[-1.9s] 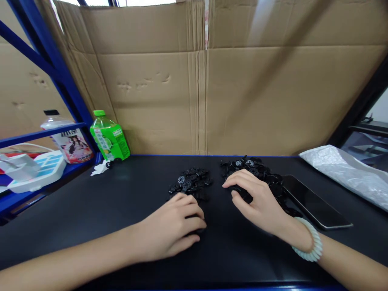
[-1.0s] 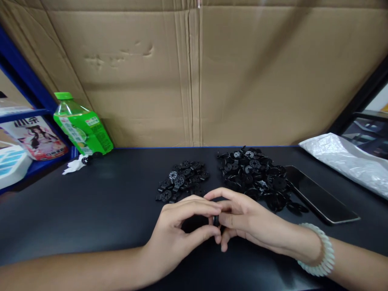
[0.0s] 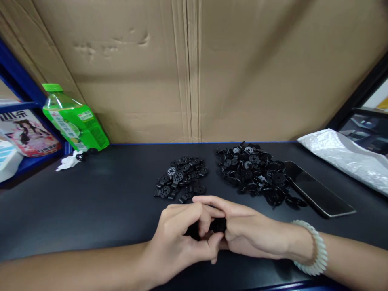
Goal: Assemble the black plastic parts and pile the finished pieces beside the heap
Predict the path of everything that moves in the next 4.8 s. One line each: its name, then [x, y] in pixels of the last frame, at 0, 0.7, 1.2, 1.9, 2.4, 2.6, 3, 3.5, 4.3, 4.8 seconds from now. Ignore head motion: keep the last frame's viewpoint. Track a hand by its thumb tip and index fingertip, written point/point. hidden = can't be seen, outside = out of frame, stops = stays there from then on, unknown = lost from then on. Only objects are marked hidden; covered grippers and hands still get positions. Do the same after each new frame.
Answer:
black plastic disc part: hidden hidden hidden [215, 202] [213, 211] [217, 220] [218, 224] [217, 226] [227, 184] hidden
left hand: [217, 230]/[203, 239] [210, 223]/[221, 221] [220, 253]/[232, 259] [209, 217]/[216, 206] [215, 222]/[221, 207] [216, 228]/[224, 213] [220, 233]/[230, 219] [214, 232]/[226, 220] [200, 213]/[220, 221] [210, 243]/[228, 252]
right hand: [230, 244]/[193, 203] [241, 181]/[230, 165] [219, 213]/[202, 202] [221, 206]/[213, 198] [217, 211]/[216, 197] [223, 234]/[205, 211] [228, 242]/[198, 220] [226, 246]/[190, 211] [238, 195]/[225, 181] [223, 202]/[200, 190]

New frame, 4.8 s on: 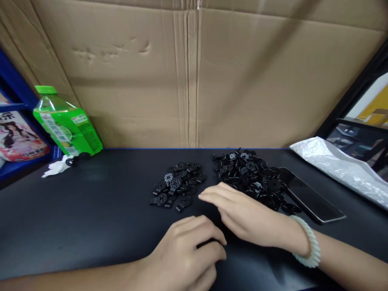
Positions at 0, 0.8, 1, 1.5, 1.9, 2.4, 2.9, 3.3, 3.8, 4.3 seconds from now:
black plastic disc part: hidden hidden hidden [210, 220] [213, 217] [219, 224] [217, 234] [217, 210] hidden hidden
left hand: [210, 253]/[228, 262] [211, 222]/[214, 225] [209, 224]/[218, 224] [210, 225]/[218, 219] [210, 223]/[218, 215] [217, 231]/[224, 223] [211, 236]/[212, 246] [198, 203]/[199, 201] [209, 234]/[223, 232] [210, 236]/[221, 232]
right hand: [222, 209]/[199, 197] [226, 198]/[216, 203] [222, 200]/[213, 198] [213, 228]/[198, 212] [220, 231]/[197, 208] [228, 246]/[193, 214] [222, 251]/[192, 225] [220, 226]/[203, 197] [243, 170]/[238, 152] [232, 195]/[218, 185]

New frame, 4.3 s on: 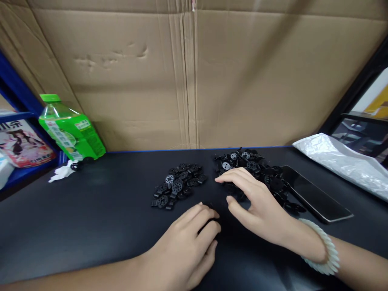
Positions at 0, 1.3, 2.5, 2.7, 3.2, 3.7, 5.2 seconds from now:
black plastic disc part: [207, 206] [219, 231] hidden hidden hidden hidden hidden
black plastic disc part: hidden hidden hidden hidden [210, 209] hidden [214, 230]
left hand: [211, 238]/[223, 234] [220, 239]/[213, 241] [210, 236]/[220, 221] [213, 245]/[218, 217] [214, 247]/[228, 244] [212, 239]/[226, 239] [214, 236]/[225, 229]
right hand: [232, 196]/[217, 187] [228, 248]/[191, 213] [247, 176]/[237, 156] [243, 190]/[224, 170] [239, 199]/[220, 189] [233, 203]/[217, 196] [221, 243]/[196, 225]

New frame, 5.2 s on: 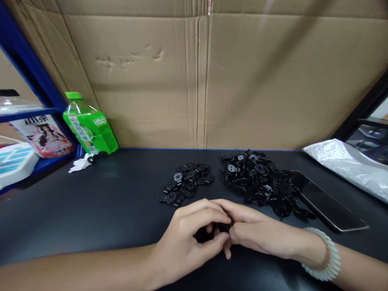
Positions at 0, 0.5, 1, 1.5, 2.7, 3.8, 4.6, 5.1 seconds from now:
black plastic disc part: [194, 205] [194, 205] hidden hidden [224, 226] hidden hidden hidden
black plastic disc part: hidden hidden hidden hidden hidden hidden [211, 198] [219, 202]
left hand: [222, 233]/[234, 227] [224, 233]/[234, 234] [209, 214]/[223, 211] [212, 227]/[223, 229] [223, 235]/[233, 223] [193, 187]/[198, 176] [207, 195]/[211, 196] [217, 215]/[221, 199]
right hand: [229, 240]/[205, 221] [229, 239]/[201, 218] [230, 238]/[206, 213] [251, 179]/[243, 165] [231, 245]/[207, 225] [252, 178]/[242, 163] [230, 206]/[221, 193] [221, 207]/[220, 218]

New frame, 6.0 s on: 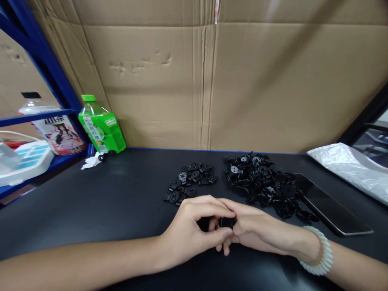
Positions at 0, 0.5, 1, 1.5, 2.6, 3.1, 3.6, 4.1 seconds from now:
black plastic disc part: hidden hidden [191, 190] hidden [227, 223] [229, 228] [227, 227] [224, 226]
left hand: [230, 229]/[238, 217] [215, 209]/[227, 205] [216, 228]/[232, 217] [205, 233]/[220, 217] [232, 232]/[230, 219] [227, 232]/[226, 236] [225, 228]/[224, 235] [226, 228]/[226, 232]
right hand: [237, 239]/[211, 217] [234, 238]/[207, 208] [255, 175]/[250, 160] [252, 185]/[239, 174] [236, 241]/[206, 207] [238, 244]/[205, 209] [236, 242]/[208, 206] [232, 239]/[207, 201]

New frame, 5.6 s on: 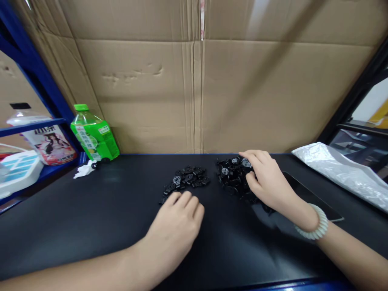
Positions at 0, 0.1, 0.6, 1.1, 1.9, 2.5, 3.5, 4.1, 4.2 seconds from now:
black plastic disc part: hidden hidden hidden [204, 211] [221, 227] [217, 217] [220, 211] [252, 167] hidden
left hand: [196, 215]/[198, 217] [187, 206]/[183, 212] [195, 218]/[197, 221] [208, 218]/[211, 210] [217, 219]/[222, 218] [213, 222]/[220, 213] [203, 205]/[214, 204] [210, 223]/[225, 224] [211, 227]/[225, 227]
right hand: [252, 171]/[239, 156] [251, 174]/[236, 160] [243, 181]/[230, 173] [229, 206]/[218, 197] [229, 243]/[204, 217] [219, 230]/[203, 212] [220, 220]/[206, 199] [247, 168]/[244, 153] [249, 169]/[243, 153]

